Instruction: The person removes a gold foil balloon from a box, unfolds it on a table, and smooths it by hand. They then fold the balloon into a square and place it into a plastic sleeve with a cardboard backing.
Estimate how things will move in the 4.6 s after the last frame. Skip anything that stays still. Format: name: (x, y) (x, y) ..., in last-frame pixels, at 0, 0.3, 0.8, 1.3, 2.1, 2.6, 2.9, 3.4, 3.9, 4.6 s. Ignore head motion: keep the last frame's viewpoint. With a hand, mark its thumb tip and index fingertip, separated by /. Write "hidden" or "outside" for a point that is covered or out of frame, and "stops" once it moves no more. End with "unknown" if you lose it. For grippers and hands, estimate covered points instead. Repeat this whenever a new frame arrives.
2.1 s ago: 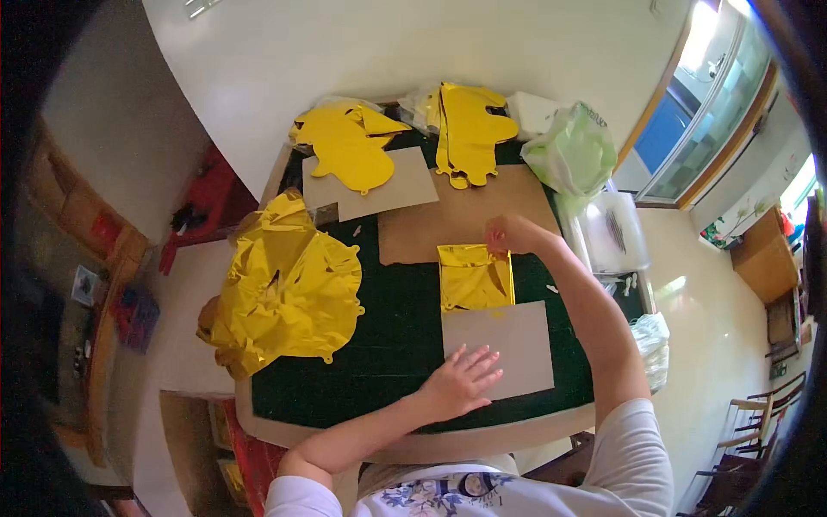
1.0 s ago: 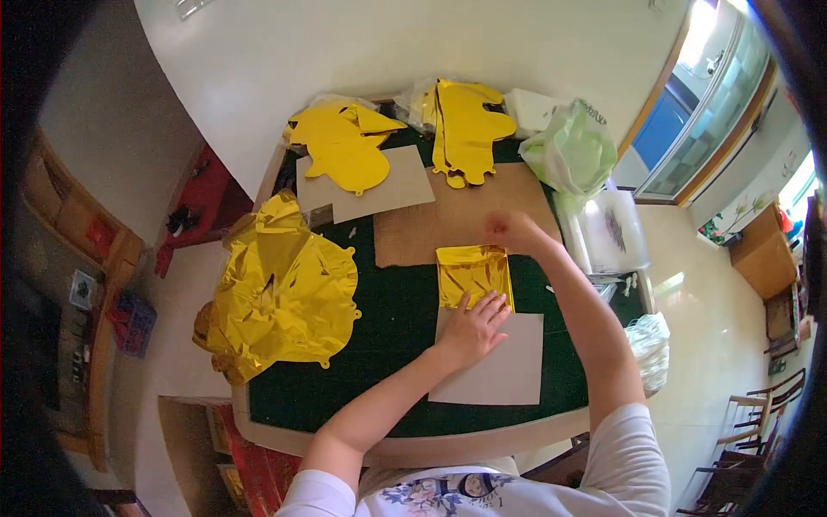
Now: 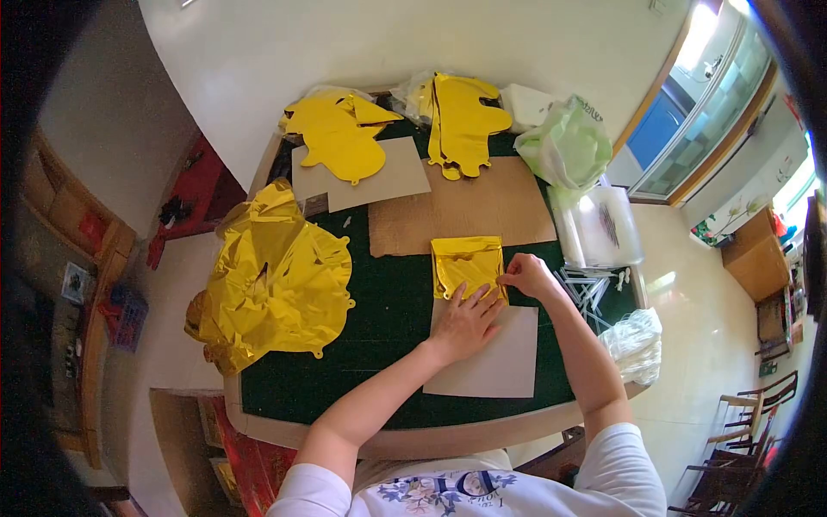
left hand: (498, 328)/(500, 301) (498, 328)/(500, 301) (496, 327)/(498, 299) (496, 327)/(497, 300) (496, 328)/(498, 299) (496, 328)/(497, 300) (496, 328)/(497, 299) (496, 327)/(498, 298) (497, 328)/(498, 299) (482, 366)/(484, 337)
right hand: (500, 280)/(512, 276) (500, 285)/(512, 278) (502, 283)/(512, 276) (501, 271)/(516, 267) (487, 249)/(486, 240) (439, 243)/(439, 247) (444, 222)/(442, 222) (434, 251)/(433, 256) (474, 240)/(472, 235) (476, 242)/(474, 238)

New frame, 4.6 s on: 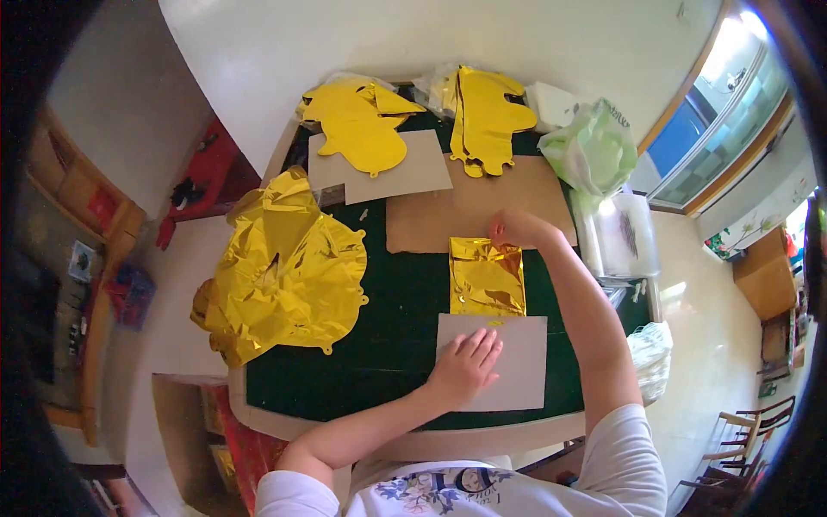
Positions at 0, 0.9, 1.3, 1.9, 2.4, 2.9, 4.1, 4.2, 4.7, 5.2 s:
folded gold foil balloon: (487, 277) (487, 275) (492, 281) (494, 279) (496, 322) (496, 349) (493, 353) stops
left hand: (494, 371)/(498, 342) (489, 374)/(495, 341) (489, 374)/(487, 344) (489, 375)/(484, 345) (484, 379)/(478, 351) (484, 381)/(485, 352) (479, 385)/(482, 359) (479, 385)/(482, 358) (450, 371)/(450, 348) (468, 349)/(467, 331)
right hand: (496, 243)/(494, 239) (497, 238)/(498, 238) (512, 241)/(508, 238) (516, 239)/(514, 238) (536, 301)/(536, 298) (523, 380)/(525, 382) (507, 330)/(506, 318) (491, 312)/(490, 295) (484, 337)/(481, 308) (484, 338)/(478, 313)

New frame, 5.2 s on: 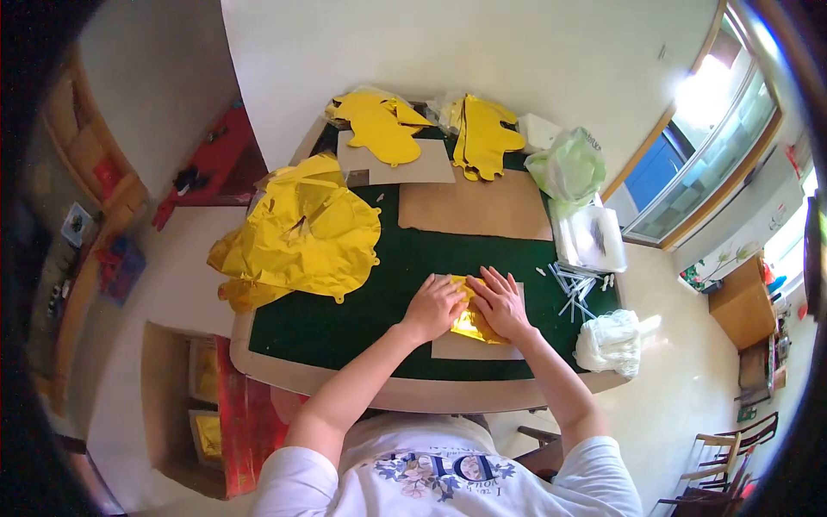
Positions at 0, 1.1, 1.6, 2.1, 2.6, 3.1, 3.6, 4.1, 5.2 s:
cardboard backing card: (479, 319) (479, 321) (478, 323) (474, 325) (475, 324) (475, 324) (475, 325) (538, 368) (481, 304)
left hand: (463, 304)/(463, 291) (433, 277)/(431, 276) (465, 319)/(467, 294) (456, 324)/(464, 301) (456, 323)/(463, 301) (482, 321)/(479, 289) (482, 322)/(479, 289) (483, 322)/(479, 289) (474, 316)/(474, 286)
right hand: (476, 299)/(471, 278) (477, 305)/(470, 287) (484, 301)/(477, 283) (518, 289)/(523, 288) (499, 296)/(499, 277) (494, 303)/(494, 282) (517, 312)/(528, 310) (571, 339)/(574, 332) (489, 313)/(490, 291)

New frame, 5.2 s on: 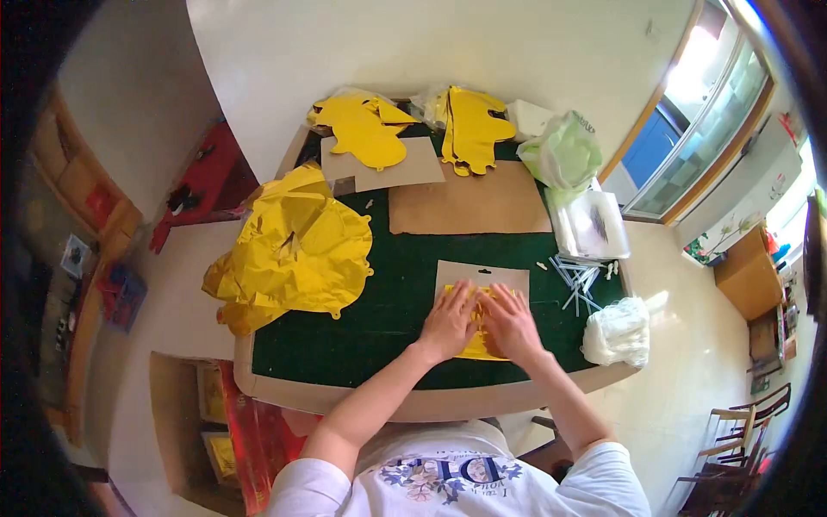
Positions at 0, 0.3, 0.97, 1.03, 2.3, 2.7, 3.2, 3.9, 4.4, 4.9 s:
folded gold foil balloon: (479, 323) (477, 318) (481, 320) (482, 320) (479, 307) stops
left hand: (475, 320)/(472, 288) (447, 311)/(445, 280) (479, 350)/(485, 338) (480, 348)/(484, 340) (486, 337)/(487, 335) (445, 349)/(444, 339) (395, 368)/(397, 361) (470, 304)/(468, 281) (475, 295)/(472, 273) (476, 302)/(475, 276)
right hand: (490, 317)/(489, 294) (483, 312)/(483, 289) (484, 308)/(484, 287) (485, 308)/(484, 287) (483, 296)/(479, 275) (484, 302)/(486, 278) (530, 285)/(532, 265) (503, 299)/(502, 275) (482, 307)/(487, 281) (489, 303)/(492, 279)

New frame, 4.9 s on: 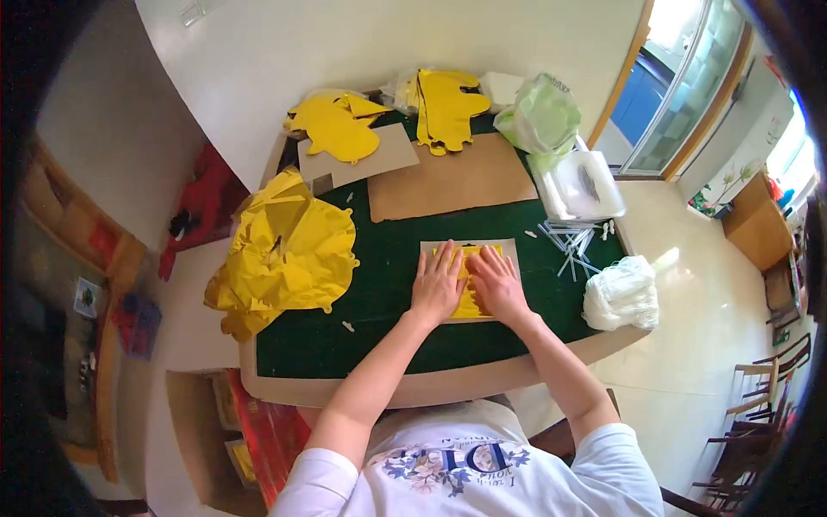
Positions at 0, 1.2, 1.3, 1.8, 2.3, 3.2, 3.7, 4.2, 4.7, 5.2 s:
small white paper slip: hidden hidden hidden (610, 228) (494, 308) (489, 301) hidden hidden hidden hidden
left hand: (465, 279)/(460, 253) (461, 320)/(474, 293) (461, 320)/(473, 293) (461, 317)/(473, 293) (462, 283)/(470, 280) (459, 280)/(467, 275) (460, 280)/(468, 275) (459, 281)/(468, 275) (459, 282)/(468, 276) (469, 299)/(467, 286)
right hand: (478, 278)/(477, 254) (552, 283)/(548, 276) (585, 262)/(581, 257) (605, 223)/(611, 233) (502, 330)/(494, 325) (489, 320)/(475, 296) (497, 335)/(476, 309) (498, 330)/(478, 305) (494, 320)/(475, 297) (492, 318)/(475, 297)

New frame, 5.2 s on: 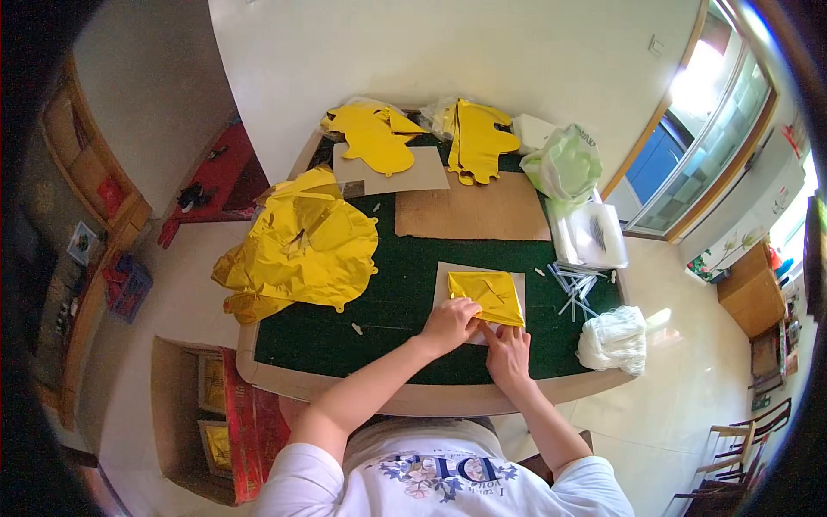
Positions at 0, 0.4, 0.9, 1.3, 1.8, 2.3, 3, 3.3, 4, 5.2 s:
left hand: (477, 322)/(477, 310) (473, 321)/(477, 308) (475, 325)/(479, 312) (464, 320)/(470, 308) (440, 309)/(445, 296) (453, 304)/(453, 287) (470, 297)/(463, 271) (473, 296)/(471, 271) (474, 296)/(472, 270) (463, 280)/(463, 258)
right hand: (495, 343)/(483, 322) (498, 352)/(487, 329) (499, 353)/(491, 339) (478, 300)/(476, 279) (471, 303)/(477, 278) (471, 303)/(477, 278) (476, 301)/(476, 279) (477, 301)/(477, 279) (545, 266)/(550, 253) (594, 249)/(597, 249)

